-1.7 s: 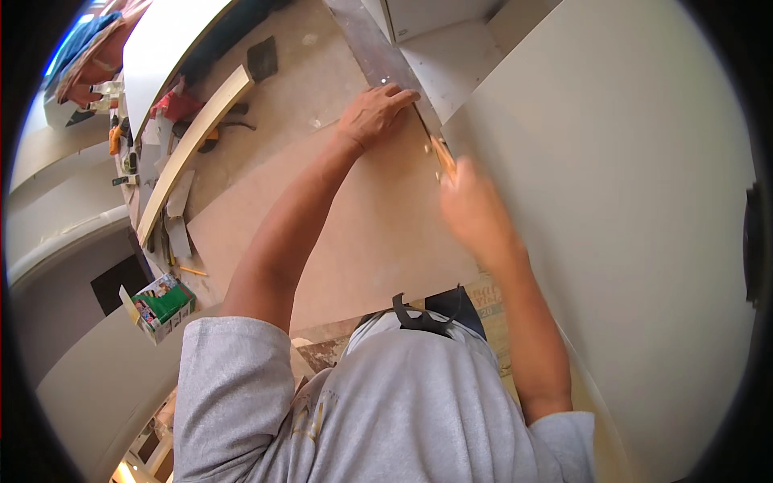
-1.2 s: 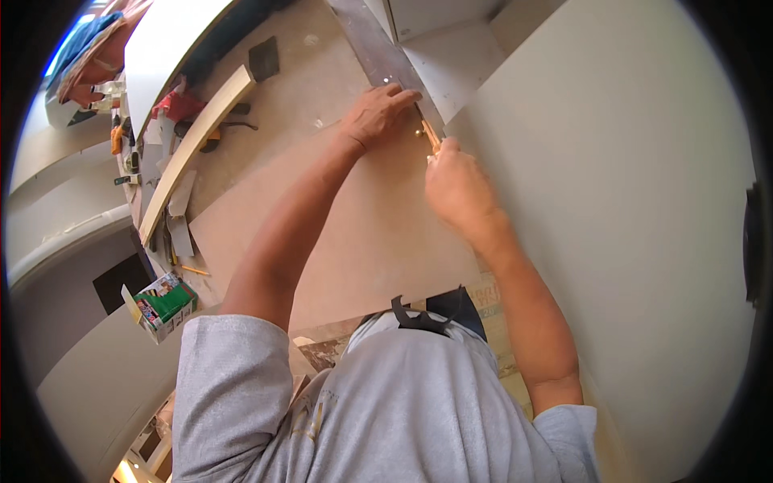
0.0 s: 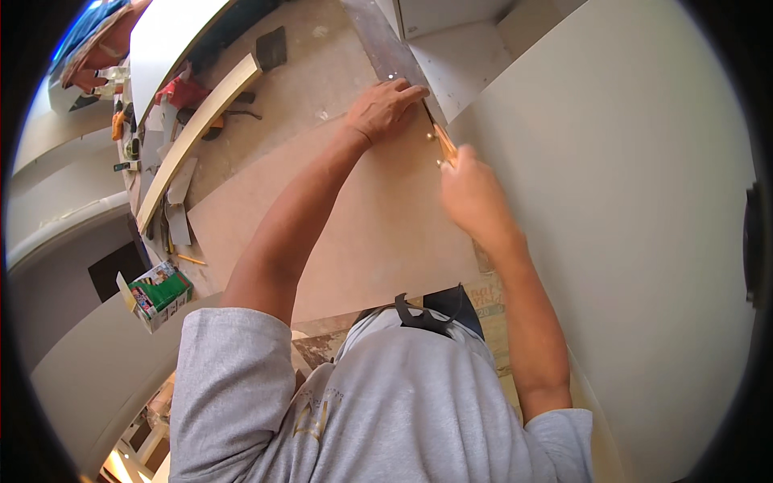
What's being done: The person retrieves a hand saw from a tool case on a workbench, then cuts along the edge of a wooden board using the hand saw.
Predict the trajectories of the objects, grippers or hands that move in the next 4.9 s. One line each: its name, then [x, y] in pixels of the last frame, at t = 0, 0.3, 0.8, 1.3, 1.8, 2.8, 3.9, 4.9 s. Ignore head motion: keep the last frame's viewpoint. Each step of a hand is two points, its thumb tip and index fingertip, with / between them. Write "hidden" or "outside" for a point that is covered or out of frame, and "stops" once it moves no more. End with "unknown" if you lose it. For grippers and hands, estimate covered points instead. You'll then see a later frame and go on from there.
hand saw with orange wooden handle: [443, 141] [485, 234] [489, 246] [476, 215] [452, 156] [439, 142] [447, 150] [490, 253]
right hand: [450, 171]/[464, 170] [484, 255]/[496, 250] [489, 275]/[502, 271] [483, 249]/[494, 244] [463, 199]/[477, 198] [449, 170]/[461, 168] [455, 189]/[468, 186] [486, 278]/[502, 276]

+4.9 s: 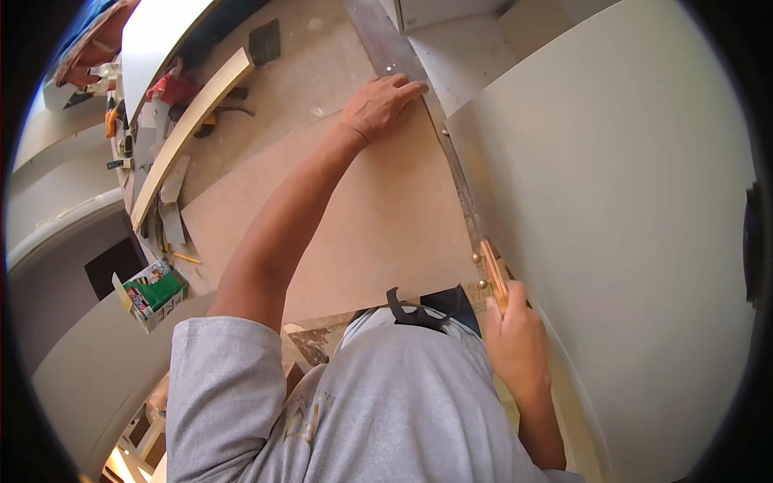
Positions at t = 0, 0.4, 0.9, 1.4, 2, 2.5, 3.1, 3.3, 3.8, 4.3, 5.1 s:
hand saw with orange wooden handle: [489, 257] [468, 198] [448, 148] [439, 138] [440, 138] [442, 143] [519, 321] [517, 295] [362, 290] [331, 263] [280, 302]
left hand: [406, 101]/[423, 86] [409, 99]/[424, 85] [410, 99]/[423, 85] [409, 99]/[421, 85] [410, 99]/[421, 86] [409, 98]/[421, 86] [406, 89]/[415, 65] [419, 184]/[418, 150] [356, 313]/[348, 288] [331, 342]/[327, 334] [382, 351]/[385, 349]
right hand: [485, 283]/[501, 281] [475, 236]/[488, 231] [458, 189]/[471, 188] [448, 169]/[461, 168] [449, 171]/[463, 171] [448, 175]/[463, 171] [511, 357]/[525, 338] [511, 332]/[526, 308] [390, 321]/[387, 292] [355, 285]/[347, 260] [313, 310]/[303, 293]

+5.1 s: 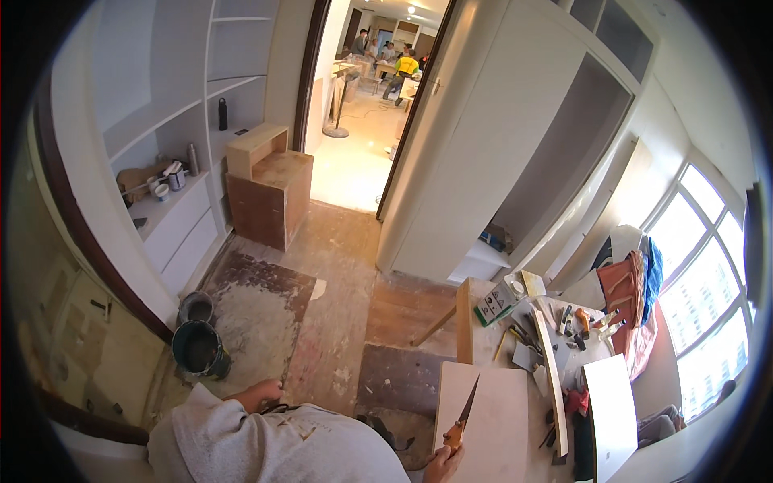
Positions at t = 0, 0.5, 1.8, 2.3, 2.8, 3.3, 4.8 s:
hand saw with orange wooden handle: [460, 424] [470, 459] outside outside outside outside outside
left hand: [283, 392]/[278, 391] [329, 381]/[330, 369] outside outside outside stops
right hand: [446, 445]/[455, 440] [455, 474]/[463, 470] outside outside outside outside outside

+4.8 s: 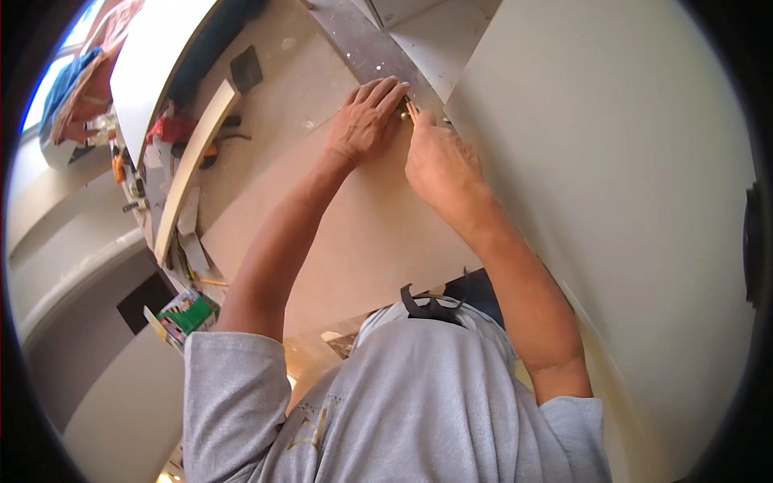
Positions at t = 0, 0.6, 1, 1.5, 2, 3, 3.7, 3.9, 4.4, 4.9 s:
hand saw with orange wooden handle: [413, 112] [427, 121] [456, 159] [480, 206] [498, 241] [464, 171] [500, 241] [440, 141] [466, 179] [495, 235]
right hand: [428, 141]/[437, 134] [444, 146]/[455, 138] [472, 195]/[484, 189] [485, 231]/[496, 222] [496, 268]/[509, 255] [477, 206]/[491, 198] [502, 270]/[515, 261] [457, 180]/[469, 172] [475, 212]/[487, 206] [495, 256]/[506, 242]

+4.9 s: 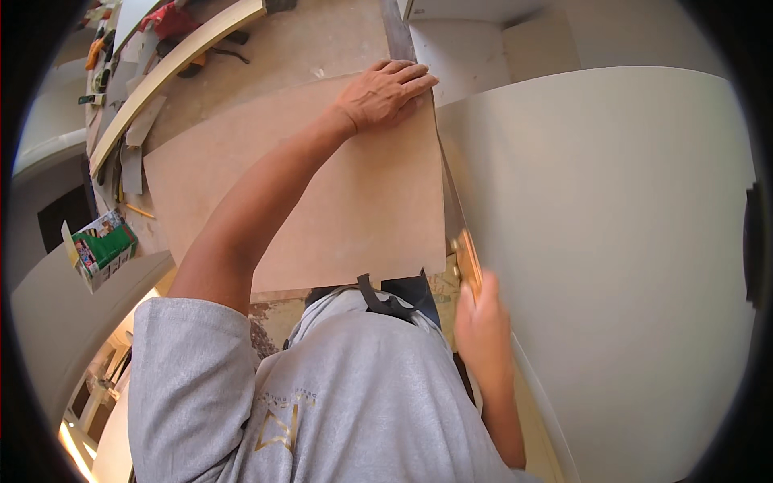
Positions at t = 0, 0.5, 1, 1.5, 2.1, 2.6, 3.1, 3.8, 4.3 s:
hand saw with orange wooden handle: [465, 246] [468, 255] [461, 220] [453, 175] [456, 192] [445, 144] [441, 135] [450, 161] [441, 136]
right hand: [461, 266]/[472, 256] [463, 284]/[473, 279] [460, 257]/[470, 252] [454, 215]/[466, 212] [455, 228]/[468, 223] [446, 187]/[457, 184] [443, 164]/[455, 160] [450, 205]/[462, 199] [445, 166]/[456, 166]

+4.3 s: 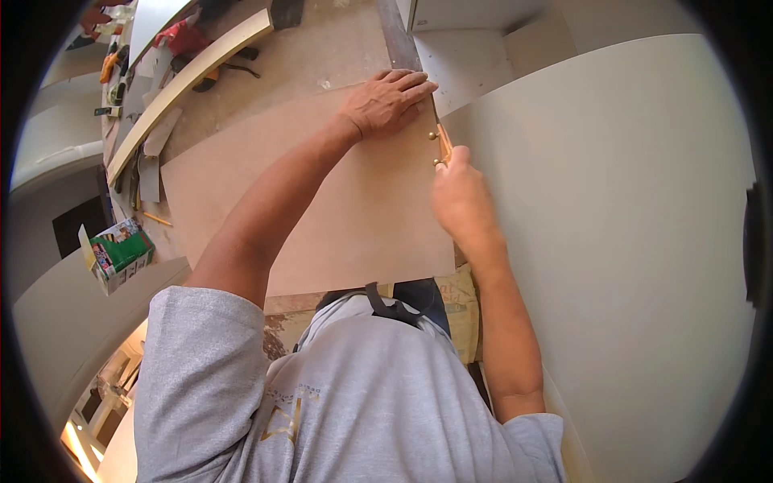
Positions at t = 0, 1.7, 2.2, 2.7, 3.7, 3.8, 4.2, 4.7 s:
hand saw with orange wooden handle: [443, 140] [444, 146] [446, 142] [450, 169] [472, 256] [462, 223] [464, 236] [441, 139]
right hand: [448, 169]/[460, 168] [450, 177]/[462, 174] [449, 174]/[460, 172] [455, 207]/[463, 203] [466, 283]/[477, 280] [460, 251]/[471, 248] [462, 267]/[473, 261] [440, 159]/[455, 155]

